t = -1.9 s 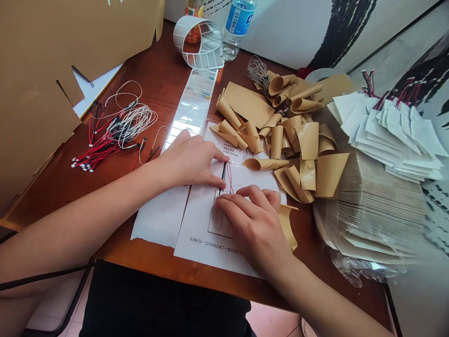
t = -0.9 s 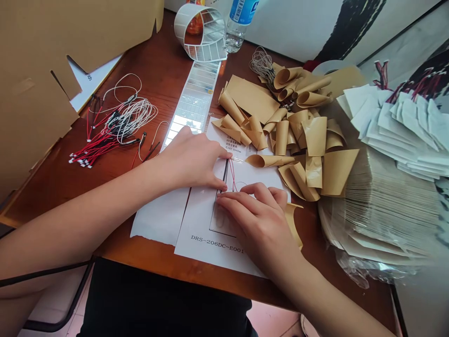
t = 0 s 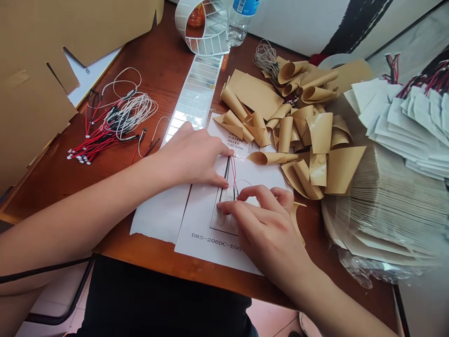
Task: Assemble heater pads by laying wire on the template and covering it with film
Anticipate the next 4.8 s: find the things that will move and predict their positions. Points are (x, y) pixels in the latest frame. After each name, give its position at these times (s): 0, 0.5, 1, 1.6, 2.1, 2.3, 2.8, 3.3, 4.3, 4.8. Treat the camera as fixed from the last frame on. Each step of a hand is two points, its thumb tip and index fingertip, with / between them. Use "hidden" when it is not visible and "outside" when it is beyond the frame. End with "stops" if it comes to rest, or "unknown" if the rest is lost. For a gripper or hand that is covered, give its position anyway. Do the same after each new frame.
left hand: (229, 184)/(229, 154) (235, 182)/(230, 155) (233, 182)/(229, 154) (226, 154)/(229, 154) (234, 155)/(228, 154) (234, 165)/(229, 154) (232, 171)/(228, 154) (230, 183)/(229, 154) (228, 193)/(229, 158) (228, 191)/(226, 161)
right hand: (240, 205)/(225, 215) (240, 210)/(226, 221) (233, 197)/(243, 195) (254, 190)/(245, 190) (238, 201)/(231, 209) (239, 205)/(230, 210) (243, 206)/(230, 208) (241, 208)/(229, 210) (237, 217)/(229, 224) (235, 218)/(222, 225)

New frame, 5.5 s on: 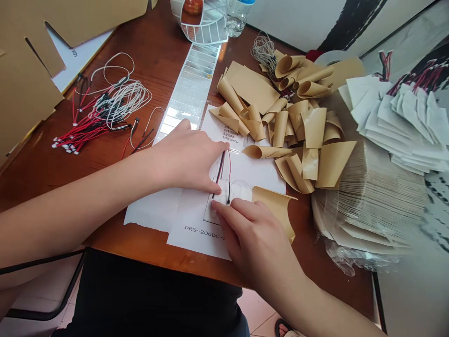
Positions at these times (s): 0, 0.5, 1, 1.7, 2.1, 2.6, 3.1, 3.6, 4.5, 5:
left hand: (220, 190)/(221, 152) (221, 190)/(222, 151) (220, 189)/(221, 152) (219, 199)/(225, 148) (219, 199)/(226, 147) (223, 193)/(227, 145) (217, 206)/(226, 144) (218, 206)/(226, 144) (220, 211)/(224, 141) (225, 165)/(223, 146)
right hand: (227, 211)/(216, 215) (226, 212)/(217, 218) (228, 215)/(214, 221) (222, 224)/(218, 231) (222, 224)/(215, 230) (222, 225)/(211, 227) (225, 227)/(210, 228) (228, 219)/(219, 226) (228, 212)/(223, 223) (233, 213)/(222, 221)

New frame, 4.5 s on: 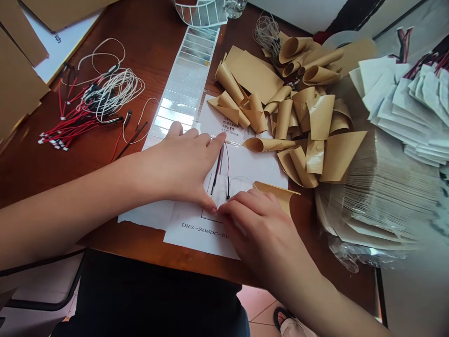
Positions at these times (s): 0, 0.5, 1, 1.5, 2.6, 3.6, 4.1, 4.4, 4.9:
left hand: (218, 207)/(222, 134) (223, 159)/(222, 139) (219, 185)/(234, 153) (210, 205)/(242, 153) (214, 209)/(242, 157) (215, 203)/(242, 156) (216, 206)/(240, 152) (215, 205)/(240, 156) (219, 167)/(243, 143)
right hand: (226, 209)/(221, 220) (231, 210)/(220, 218) (227, 210)/(218, 216) (226, 210)/(219, 216) (227, 203)/(222, 211) (226, 202)/(221, 210) (243, 193)/(231, 198) (246, 191)/(238, 194) (232, 195)/(234, 200)

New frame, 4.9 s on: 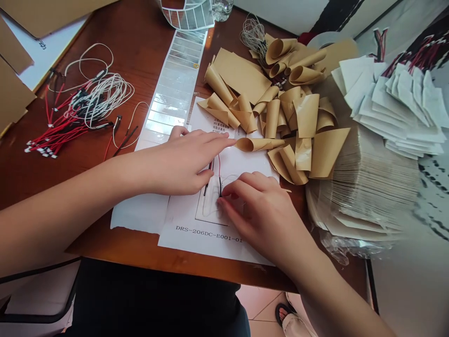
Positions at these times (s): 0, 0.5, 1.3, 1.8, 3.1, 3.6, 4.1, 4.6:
left hand: (211, 169)/(233, 144) (207, 163)/(230, 139) (211, 163)/(210, 174) (208, 161)/(221, 160) (211, 143)/(211, 155) (213, 143)/(211, 152) (216, 161)/(211, 156) (216, 163)/(209, 156)
right hand: (225, 196)/(227, 201) (218, 198)/(229, 205) (226, 195)/(225, 191) (232, 191)/(225, 197) (222, 197)/(213, 203) (220, 198)/(210, 201) (217, 198)/(211, 204) (216, 199)/(211, 204)

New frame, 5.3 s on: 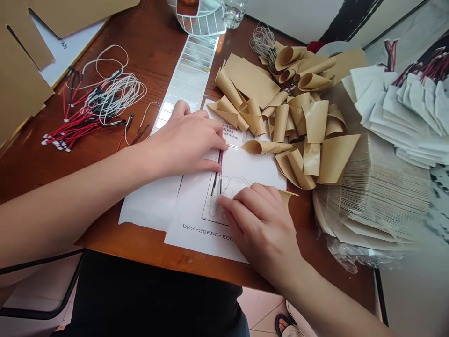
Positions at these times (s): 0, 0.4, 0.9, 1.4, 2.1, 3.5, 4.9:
left hand: (224, 165)/(219, 157) (224, 164)/(219, 157) (223, 154)/(220, 154) (225, 151)/(222, 153) (226, 173)/(222, 156) (223, 175)/(223, 153) (220, 189)/(229, 153)
right hand: (226, 200)/(222, 209) (224, 199)/(221, 213) (224, 198)/(221, 214) (224, 198)/(220, 213) (227, 208)/(217, 205) (240, 181)/(232, 182) (241, 181)/(228, 187)

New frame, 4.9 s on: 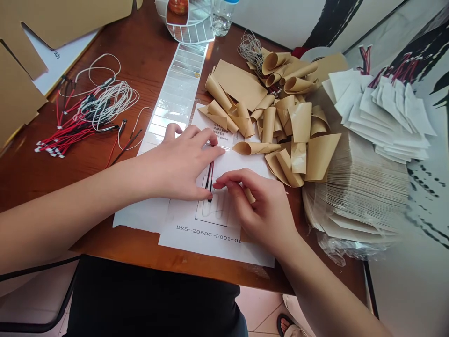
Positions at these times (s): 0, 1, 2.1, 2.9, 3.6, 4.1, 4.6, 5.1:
left hand: (213, 190)/(220, 155) (214, 196)/(221, 153) (213, 195)/(219, 155) (217, 186)/(221, 152) (215, 182)/(222, 150) (214, 179)/(221, 154) (218, 177)/(222, 147) (219, 181)/(221, 148)
right hand: (231, 182)/(219, 188) (223, 182)/(220, 187) (221, 181)/(219, 187) (224, 179)/(219, 183) (224, 177)/(218, 182) (228, 183)/(221, 189) (226, 186)/(220, 193) (234, 188)/(222, 194)

